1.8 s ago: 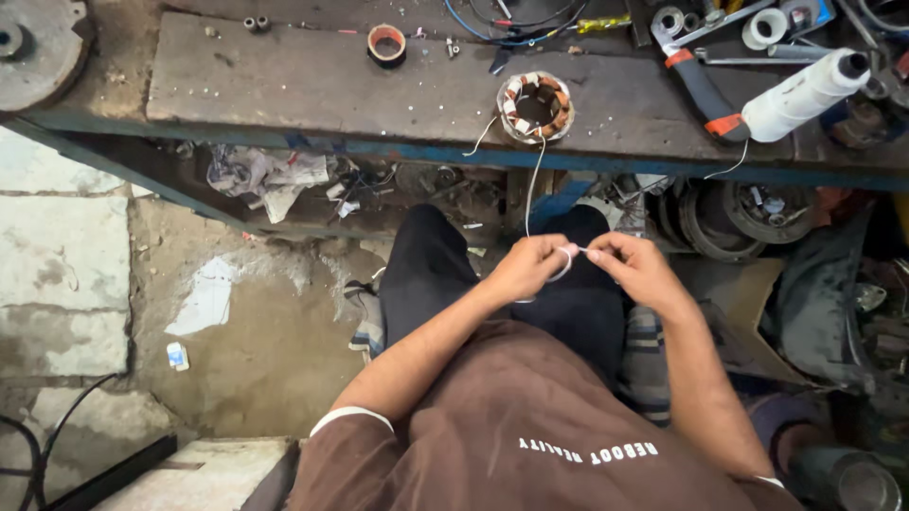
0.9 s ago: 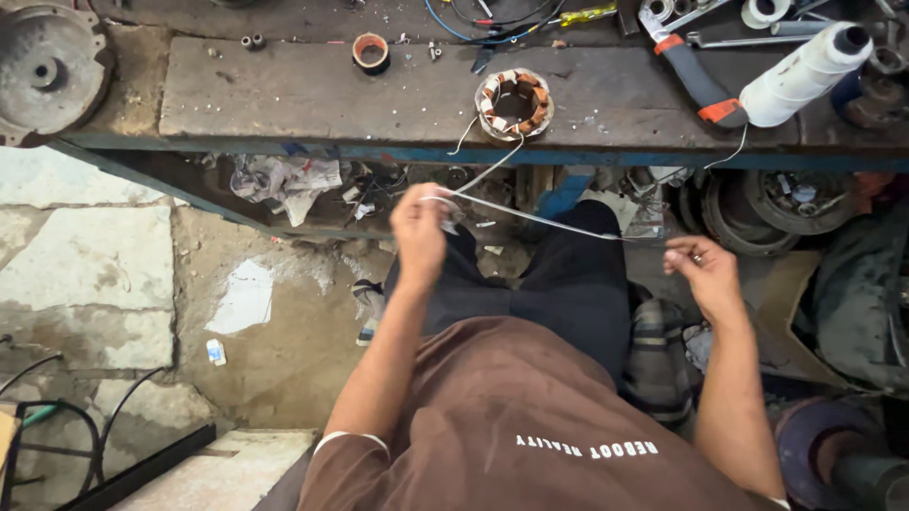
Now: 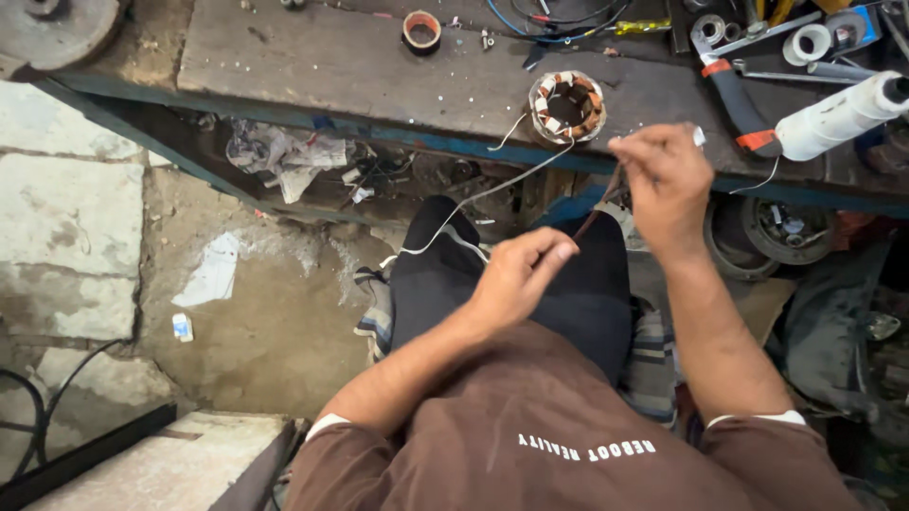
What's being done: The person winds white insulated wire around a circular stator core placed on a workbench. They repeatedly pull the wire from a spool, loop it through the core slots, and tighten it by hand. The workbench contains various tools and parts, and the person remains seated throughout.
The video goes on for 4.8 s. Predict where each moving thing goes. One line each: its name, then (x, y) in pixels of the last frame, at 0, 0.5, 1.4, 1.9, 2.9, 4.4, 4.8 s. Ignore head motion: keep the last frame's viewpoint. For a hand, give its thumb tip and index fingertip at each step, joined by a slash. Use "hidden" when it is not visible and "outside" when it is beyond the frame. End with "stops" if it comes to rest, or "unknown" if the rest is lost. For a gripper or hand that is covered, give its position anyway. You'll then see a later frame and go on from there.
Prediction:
white lacing cord with copper wire tip: (457, 238) (450, 271) (453, 241) (453, 230) (472, 147) (636, 253) (633, 246)
left hand: (567, 248)/(572, 247) (564, 284)/(572, 280) (501, 252)/(498, 254) (452, 139)/(455, 146) (548, 31)/outside (563, 97)/(566, 85) (562, 142)/(565, 115)
right hand: (621, 157)/(614, 144) (591, 96)/(583, 89) (564, 118)/(564, 98) (569, 143)/(570, 115) (707, 233)/(711, 230) (707, 303)/(701, 321) (708, 302)/(700, 319)

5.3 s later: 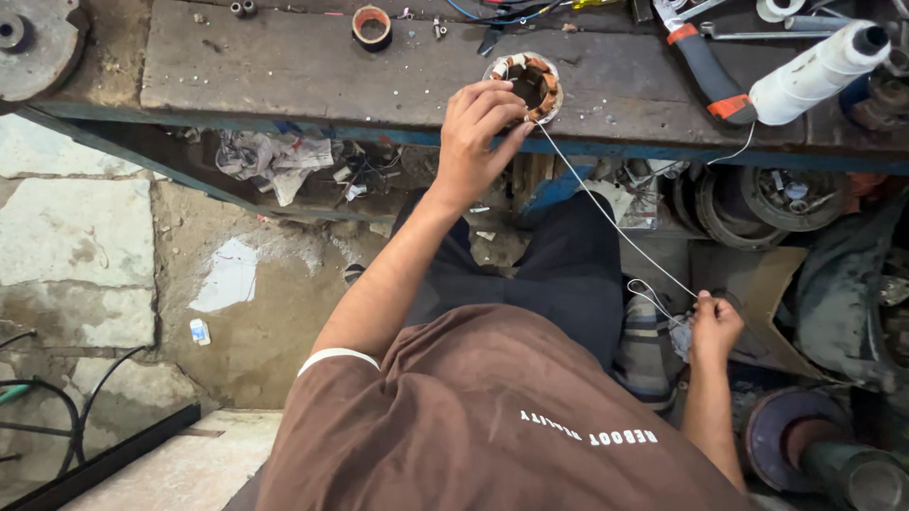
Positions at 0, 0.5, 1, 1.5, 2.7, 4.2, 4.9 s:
white lacing cord with copper wire tip: (625, 236) (669, 261) (601, 279) (601, 259) (579, 267) (504, 209) (511, 202)
left hand: (529, 125)/(522, 112) (519, 122)/(520, 108) (534, 140)/(536, 107) (535, 129)/(530, 105) (526, 131)/(530, 116) (411, 168)/(429, 181) (479, 187)/(472, 211)
right hand: (705, 284)/(700, 300) (863, 314)/(836, 341) (668, 340)/(669, 361) (679, 316)/(680, 338) (638, 314)/(640, 331) (649, 278)/(646, 281) (617, 240)/(615, 247)

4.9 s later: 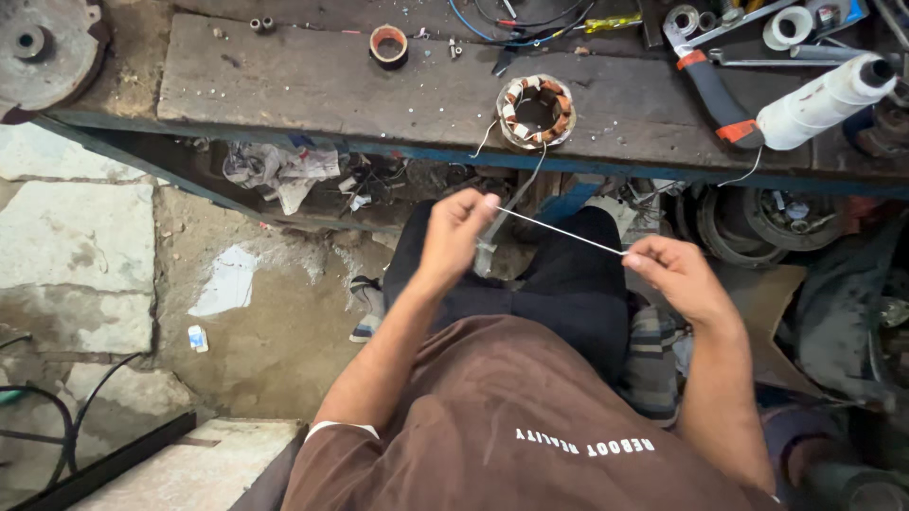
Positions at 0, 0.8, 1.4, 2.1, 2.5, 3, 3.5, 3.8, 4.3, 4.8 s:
white lacing cord with copper wire tip: (525, 219) (513, 222) (545, 268) (542, 271) (543, 272) (544, 275) (544, 274) (548, 275) (526, 259) (509, 253)
left hand: (495, 203)/(487, 227) (486, 235)/(486, 247) (543, 289)/(535, 296) (541, 291)/(532, 298) (541, 292)/(531, 299) (542, 292)/(535, 299) (543, 291)/(535, 298) (546, 294)/(537, 301) (540, 288)/(532, 297) (534, 279)/(526, 289)
right hand: (632, 260)/(628, 267) (666, 120)/(665, 113) (584, 61)/(583, 56) (587, 73)/(586, 69) (593, 70)/(592, 64) (596, 71)/(593, 65) (592, 76)/(590, 71) (582, 82)/(576, 79) (549, 118)/(552, 91) (549, 159)/(552, 141)

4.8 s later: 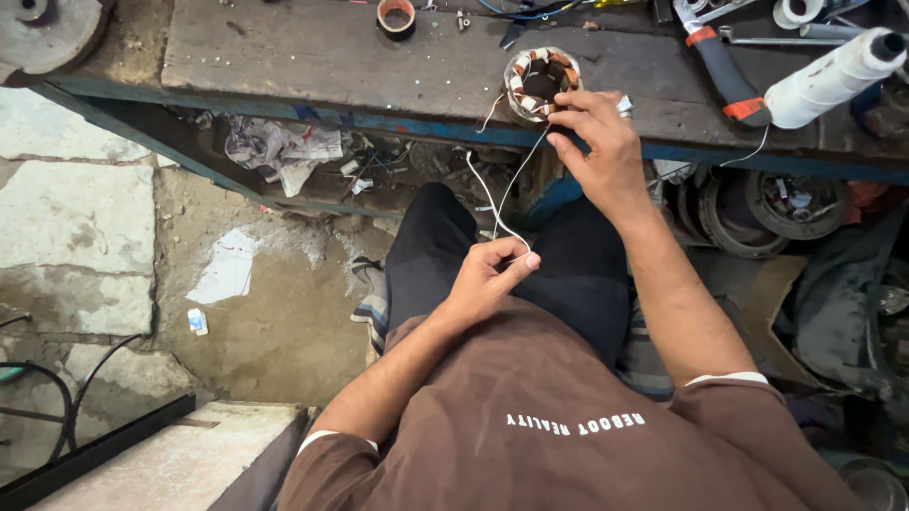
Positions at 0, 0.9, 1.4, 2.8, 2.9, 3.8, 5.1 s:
white lacing cord with copper wire tip: (511, 233) (462, 172) (583, 193) (594, 170) (596, 182) (646, 220) (621, 249)
left hand: (536, 260)/(528, 270) (465, 203)/(473, 185) (511, 163)/(512, 132) (527, 286)/(552, 190) (557, 272)/(583, 167) (550, 57)/(556, 20) (535, 121)/(543, 111)
right hand: (551, 139)/(556, 120) (753, 213)/(755, 219) (726, 315)/(740, 322) (612, 216)/(603, 227) (608, 225)/(600, 235) (722, 299)/(712, 305) (718, 323)/(710, 329)

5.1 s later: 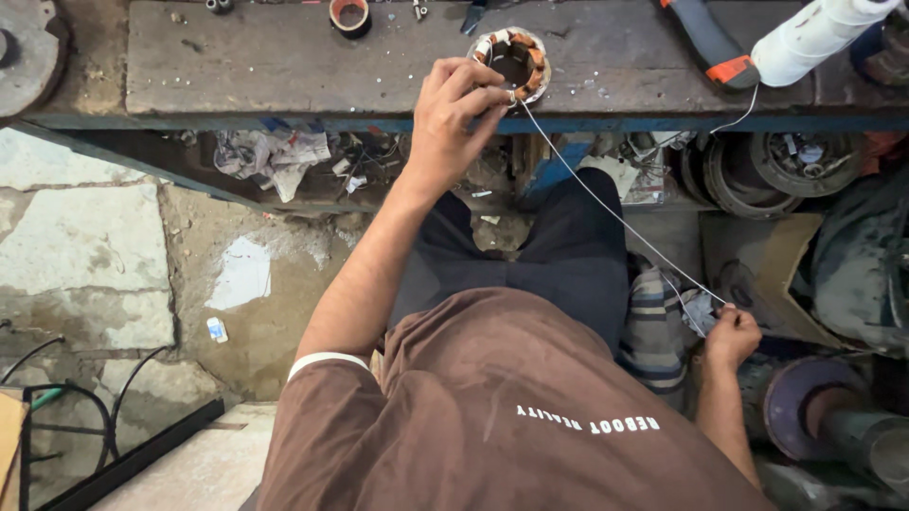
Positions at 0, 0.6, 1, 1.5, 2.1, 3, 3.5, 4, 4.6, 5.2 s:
white lacing cord with copper wire tip: (625, 224) (623, 227) (619, 229) (627, 222) (605, 216) (547, 173) (566, 182) (539, 173) stops
left hand: (500, 108)/(505, 96) (499, 106)/(500, 97) (494, 112)/(498, 104) (526, 89)/(532, 76) (522, 108)/(527, 77) (512, 107)/(506, 95) (509, 106)/(510, 93) (508, 107)/(509, 92) (504, 104)/(506, 86) (511, 104)/(510, 95)
right hand: (732, 294)/(725, 301) (719, 292)/(711, 300) (722, 289)/(714, 295) (733, 297)/(723, 304) (684, 288)/(694, 290) (541, 191)/(531, 200) (563, 195)/(553, 204) (571, 174)/(566, 204) (563, 184)/(556, 213) (565, 162)/(564, 192)

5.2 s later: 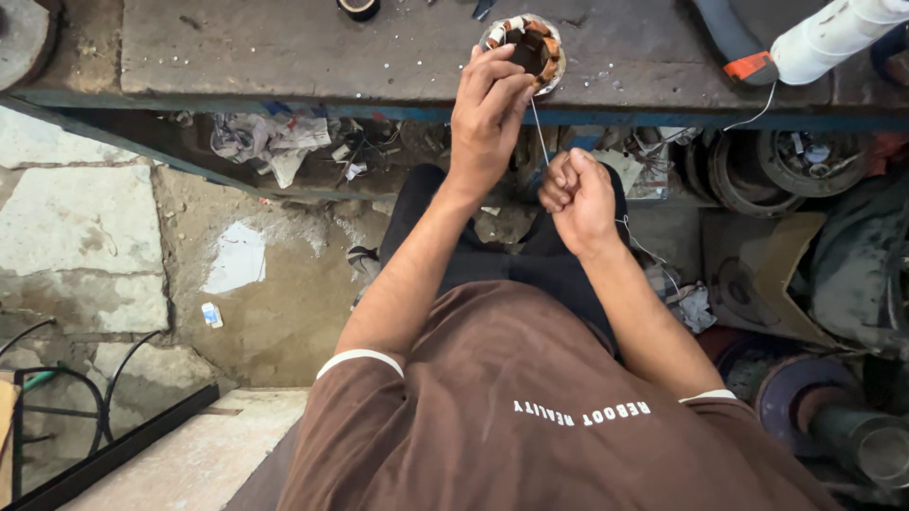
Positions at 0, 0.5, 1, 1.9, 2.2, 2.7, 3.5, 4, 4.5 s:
white lacing cord with copper wire tip: (547, 162) (545, 157) (551, 162) (544, 160) (531, 158) (541, 162) (527, 203) (552, 215) (529, 229)
left hand: (529, 88)/(529, 79) (522, 98)/(533, 81) (525, 86)/(523, 70) (521, 79)/(521, 68) (529, 77)/(525, 68) (547, 216)/(548, 194) (442, 162)/(460, 166) (559, 238)/(557, 252) (516, 209)/(522, 197)
right hand: (579, 151)/(576, 183) (576, 148)/(573, 177) (578, 165)/(572, 194) (576, 154)/(573, 187) (560, 155)/(559, 186) (572, 166)/(567, 194) (612, 251)/(607, 250) (567, 225)/(566, 223) (602, 235)/(596, 235)

